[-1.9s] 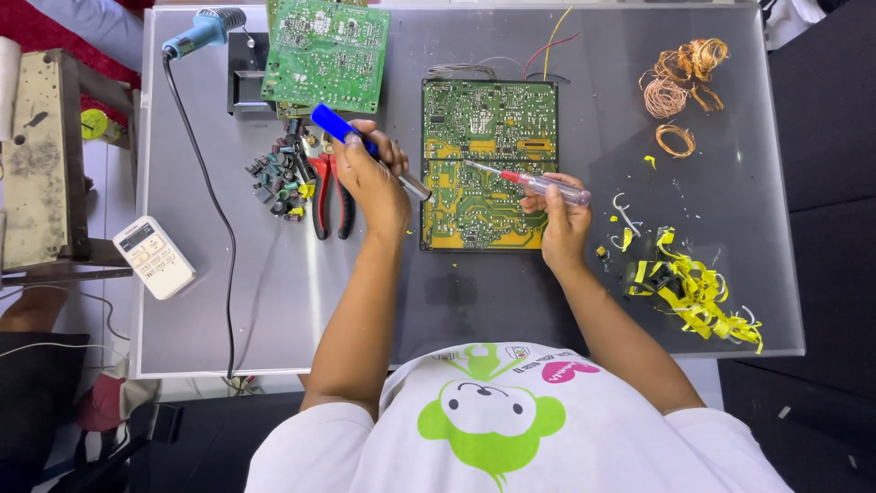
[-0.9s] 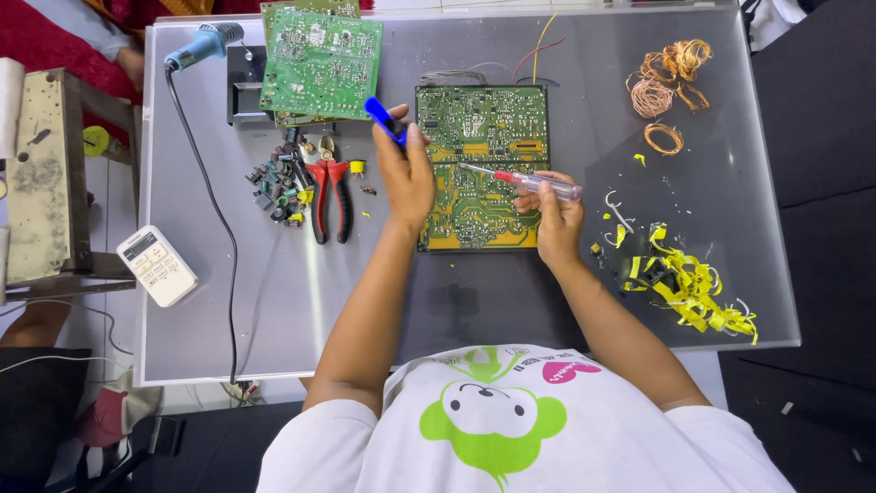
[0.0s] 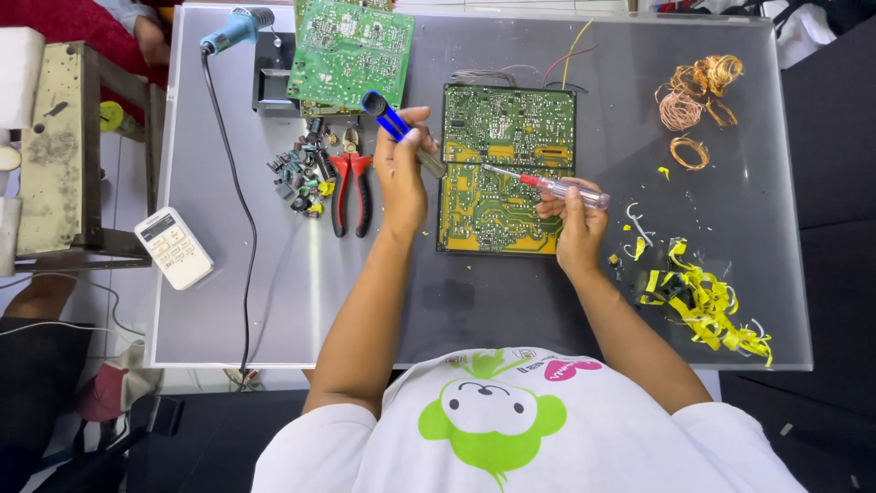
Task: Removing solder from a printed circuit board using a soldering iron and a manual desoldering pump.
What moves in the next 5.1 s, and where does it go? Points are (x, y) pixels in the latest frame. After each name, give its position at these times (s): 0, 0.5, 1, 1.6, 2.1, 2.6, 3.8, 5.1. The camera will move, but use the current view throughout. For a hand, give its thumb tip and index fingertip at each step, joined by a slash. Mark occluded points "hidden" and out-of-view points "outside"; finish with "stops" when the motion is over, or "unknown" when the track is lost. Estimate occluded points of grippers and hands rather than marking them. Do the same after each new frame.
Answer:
blue and silver desoldering pump: (405, 136) (409, 133) (415, 131) (425, 128) (445, 130) (392, 144) (420, 175) (443, 245)
screwdriver with clear and red handle: (547, 185) (547, 186) (548, 186) (548, 186) (546, 186) (544, 185) (586, 175) (547, 100)
left hand: (414, 129)/(424, 112) (393, 108)/(417, 92) (410, 118)/(421, 102) (429, 120)/(435, 103) (462, 130)/(459, 99) (374, 122)/(401, 115) (418, 152)/(419, 140) (440, 223)/(447, 214)
right hand: (576, 187)/(564, 179) (574, 189)/(563, 180) (573, 190)/(563, 181) (574, 191)/(564, 181) (569, 190)/(560, 182) (569, 189)/(560, 181) (625, 191)/(605, 179) (569, 66)/(557, 87)

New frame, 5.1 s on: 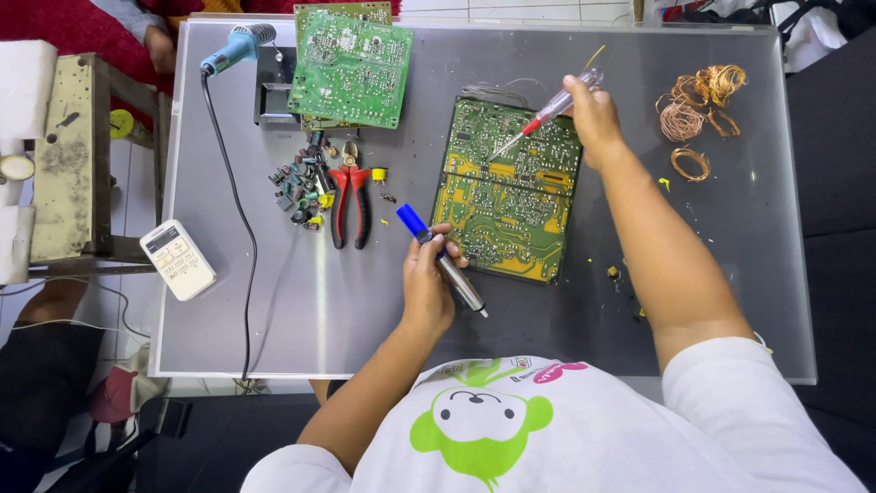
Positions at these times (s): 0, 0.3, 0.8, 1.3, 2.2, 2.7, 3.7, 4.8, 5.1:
blue and silver desoldering pump: (442, 259) (427, 223) (417, 129) (437, 238) (420, 140) (423, 111) (402, 153) (435, 159) (439, 160)
screwdriver with clear and red handle: (547, 112) (612, 150) (597, 236) (601, 139) (583, 189) (562, 213) (544, 191) (554, 221) (552, 225)
green and yellow circuit board with black frame and wires: (505, 188) (520, 189) (502, 186) (505, 184) (501, 168) (493, 164) stops
left hand: (439, 237)/(446, 228) (429, 201)/(432, 192) (423, 104)/(427, 99) (448, 218)/(455, 208) (428, 119)/(435, 110) (436, 94)/(442, 85) (405, 138)/(395, 121) (438, 145)/(432, 129) (444, 145)/(437, 128)
right hand: (569, 78)/(558, 99) (651, 123)/(635, 137) (641, 210)/(608, 219) (625, 98)/(595, 115) (614, 157)/(604, 163) (599, 188)/(597, 196) (575, 190)/(560, 187) (590, 230)/(579, 218) (581, 233)/(576, 223)

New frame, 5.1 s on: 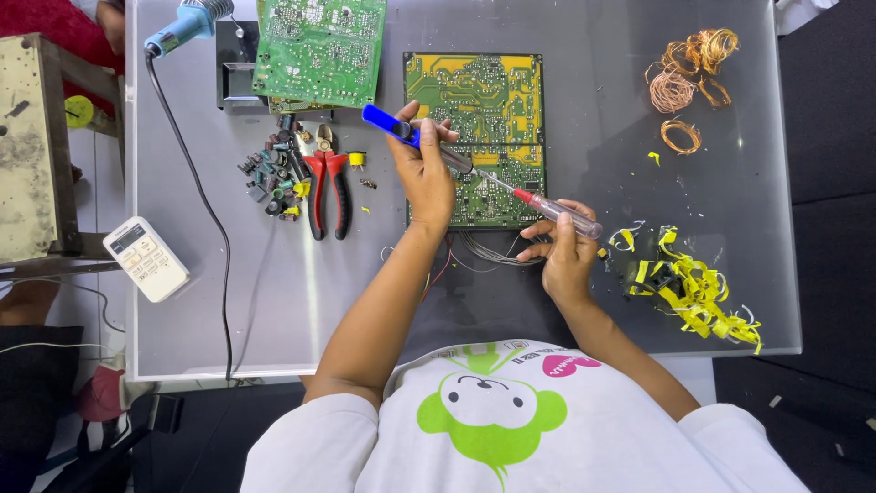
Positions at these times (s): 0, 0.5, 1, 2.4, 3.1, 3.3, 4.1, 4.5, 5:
blue and silver desoldering pump: (419, 140) (444, 138) (394, 141) (418, 142) (374, 158) (374, 150) (403, 153) (401, 152) (418, 150)
screwdriver with clear and red handle: (539, 204) (549, 197) (533, 204) (522, 205) (522, 207) (521, 208) (526, 176) (514, 147) (532, 138)
left hand: (423, 124)/(415, 105) (460, 133)/(458, 109) (347, 122)/(417, 145) (433, 138)/(421, 111) (336, 133)/(392, 152) (359, 127)/(371, 111) (400, 143)/(406, 123) (408, 144)/(411, 125) (436, 149)/(425, 121)
right hand: (569, 212)/(564, 201) (585, 210)/(574, 196) (566, 212)/(557, 198) (561, 209)/(546, 199) (561, 211)/(544, 201) (560, 211)/(544, 201) (539, 170)/(538, 164) (521, 128)/(526, 125) (551, 123)/(565, 110)

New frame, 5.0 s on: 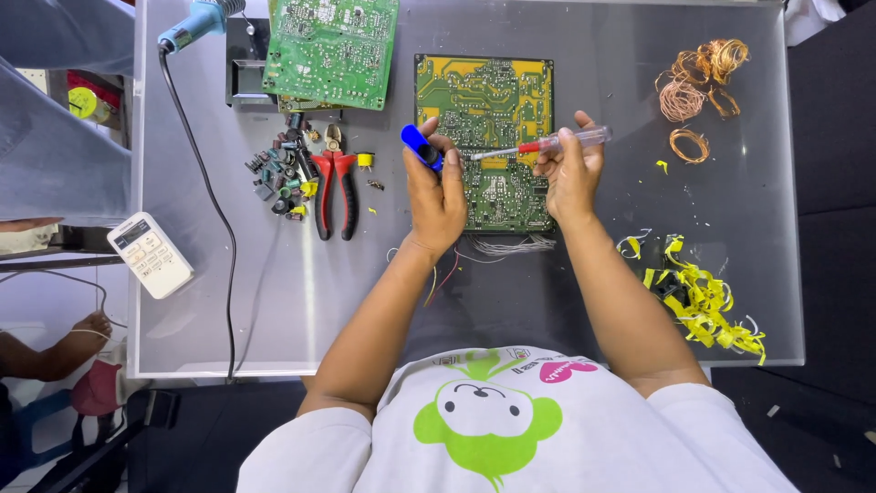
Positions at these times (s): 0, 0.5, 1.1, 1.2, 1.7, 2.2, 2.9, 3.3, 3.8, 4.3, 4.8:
blue and silver desoldering pump: (430, 155) (395, 134) (379, 139) (376, 145) (370, 137) (390, 135) (415, 132) (383, 145) (394, 140) (415, 137) (419, 138)
screwdriver with clear and red handle: (542, 145) (519, 129) (526, 144) (524, 145) stops
left hand: (448, 154)/(438, 126) (414, 129)/(381, 94) (334, 130)/(390, 115) (325, 131)/(390, 129) (357, 120)/(364, 107) (385, 126)/(395, 112) (431, 133)/(428, 108) (361, 121)/(391, 118) (384, 129)/(393, 110) (416, 131)/(424, 112) (432, 138)/(426, 107)
right hand: (563, 131)/(576, 118) (533, 123)/(550, 117) (558, 126)/(551, 124) (554, 127)/(547, 125) stops

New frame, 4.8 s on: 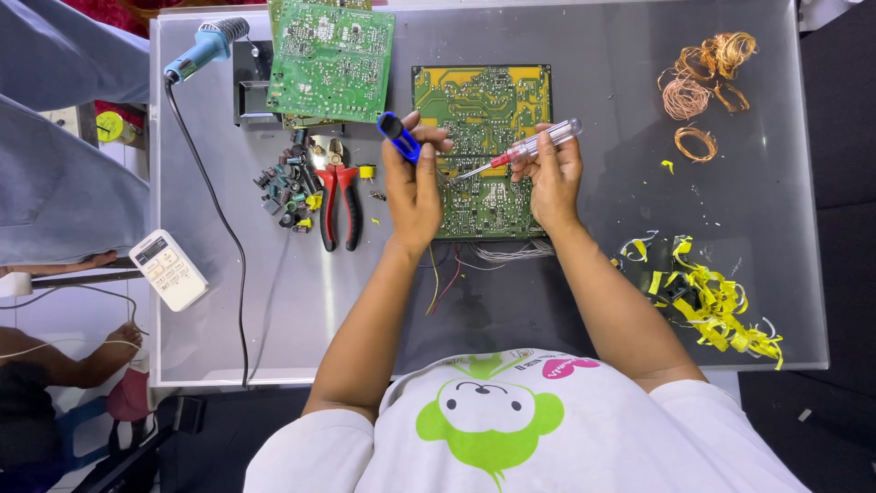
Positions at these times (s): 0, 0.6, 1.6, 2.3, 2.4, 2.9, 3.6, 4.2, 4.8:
blue and silver desoldering pump: (411, 148) (373, 162) (407, 147) (380, 158) (365, 168) (368, 155) (393, 145) (469, 146) (366, 167)
left hand: (424, 148)/(416, 118) (354, 143)/(373, 125) (405, 139)/(416, 118) (345, 148)/(385, 133) (297, 159)/(373, 160) (337, 130)/(349, 116) (373, 132)/(385, 115) (473, 154)/(466, 115) (333, 152)/(386, 172)

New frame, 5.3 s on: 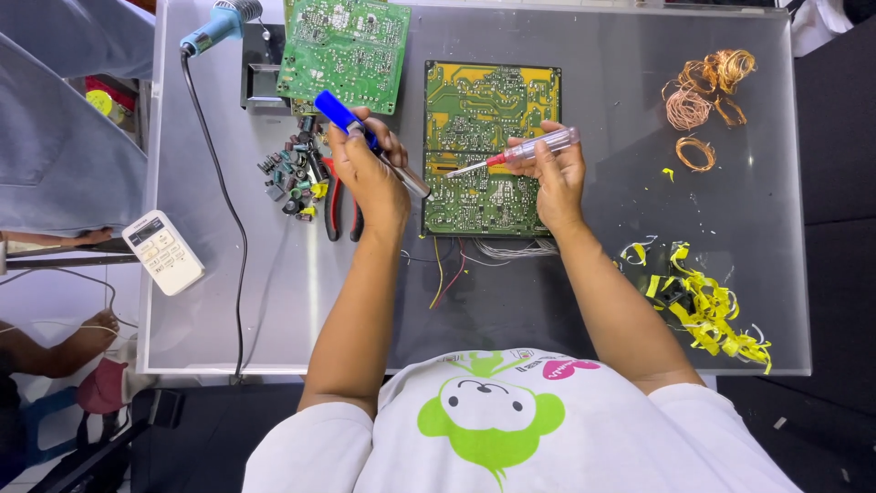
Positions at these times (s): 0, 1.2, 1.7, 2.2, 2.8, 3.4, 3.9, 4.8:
blue and silver desoldering pump: (371, 145) (464, 142) (365, 158) (359, 145) (378, 139) (437, 138) (403, 139) (390, 145)
left hand: (358, 128)/(365, 110) (470, 153)/(466, 113) (314, 143)/(382, 160) (337, 127)/(344, 107) (367, 128)/(371, 109) (449, 148)/(442, 116) (417, 146)/(410, 115) (376, 129)/(390, 111)

